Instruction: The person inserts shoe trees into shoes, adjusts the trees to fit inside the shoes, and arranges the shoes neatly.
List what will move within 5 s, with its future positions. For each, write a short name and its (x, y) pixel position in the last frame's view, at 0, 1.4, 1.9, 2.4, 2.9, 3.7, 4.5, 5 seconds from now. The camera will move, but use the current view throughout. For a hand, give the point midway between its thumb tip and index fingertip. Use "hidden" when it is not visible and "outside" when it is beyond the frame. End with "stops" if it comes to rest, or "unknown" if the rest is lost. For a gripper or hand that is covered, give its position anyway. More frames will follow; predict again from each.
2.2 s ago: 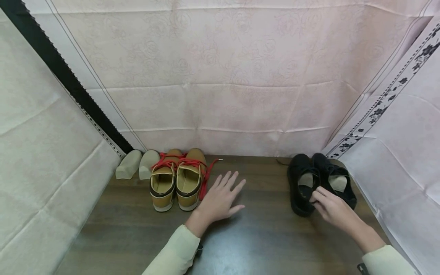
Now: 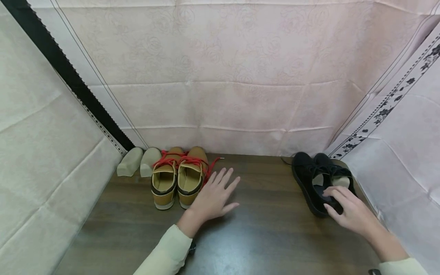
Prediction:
tan shoe with red laces: (192, 177) (192, 177) (192, 177) (192, 176) (192, 176) (193, 177) (199, 178) (206, 179)
left hand: (237, 191) (207, 191) (197, 193) (193, 194) (186, 194) (190, 193) (194, 195) (201, 196)
right hand: (322, 200) (282, 196) (271, 195) (259, 195) (253, 195) (245, 195) (241, 197) (240, 196)

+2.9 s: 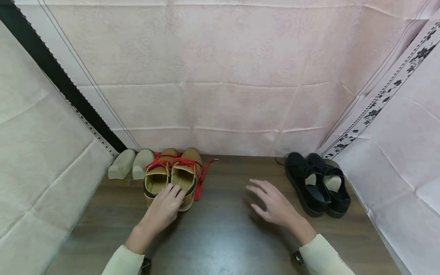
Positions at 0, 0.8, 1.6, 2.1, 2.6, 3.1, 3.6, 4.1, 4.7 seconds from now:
tan shoe with red laces: (186, 178) (187, 179) (193, 180) (200, 181) (205, 181) (210, 182) (217, 182) (224, 183) (231, 184)
left hand: (180, 196) (183, 195) (188, 197) (195, 198) (201, 198) (207, 200) (215, 199) (223, 201) (230, 202)
right hand: (247, 196) (240, 196) (235, 198) (234, 197) (239, 195) (238, 194) (241, 194) (245, 192) (247, 191)

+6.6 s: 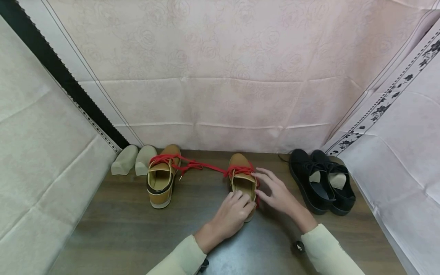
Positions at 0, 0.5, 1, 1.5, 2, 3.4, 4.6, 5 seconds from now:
left hand: (251, 206) (252, 210) (252, 210) (251, 210) (250, 211) (210, 185) (155, 163) (142, 157)

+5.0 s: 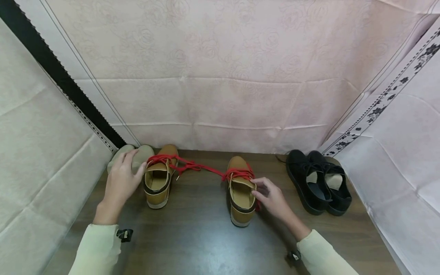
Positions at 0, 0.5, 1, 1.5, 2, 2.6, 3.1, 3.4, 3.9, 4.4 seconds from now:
beige foam shoe tree: (142, 158) (142, 158) (142, 158) (143, 158) (143, 157) (141, 156) (139, 155) (137, 154) (134, 154) (143, 151)
left hand: (139, 157) (135, 155) (138, 157) (139, 162) (138, 163) (136, 161) (132, 159) (127, 158) (124, 157) (132, 155)

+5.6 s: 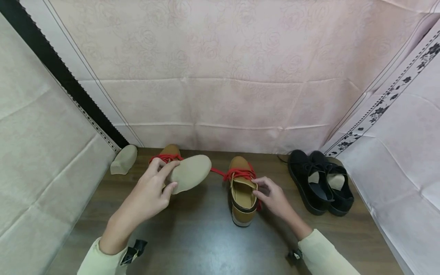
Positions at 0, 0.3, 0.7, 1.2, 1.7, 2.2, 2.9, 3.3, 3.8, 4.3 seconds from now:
beige foam shoe tree: (189, 173) (200, 180) (217, 191) (227, 197) (229, 196) (238, 195) (240, 197) (241, 198) (243, 198) (245, 196)
left hand: (177, 173) (187, 179) (206, 187) (219, 192) (223, 191) (233, 191) (241, 196) (242, 196) (244, 193) (245, 192)

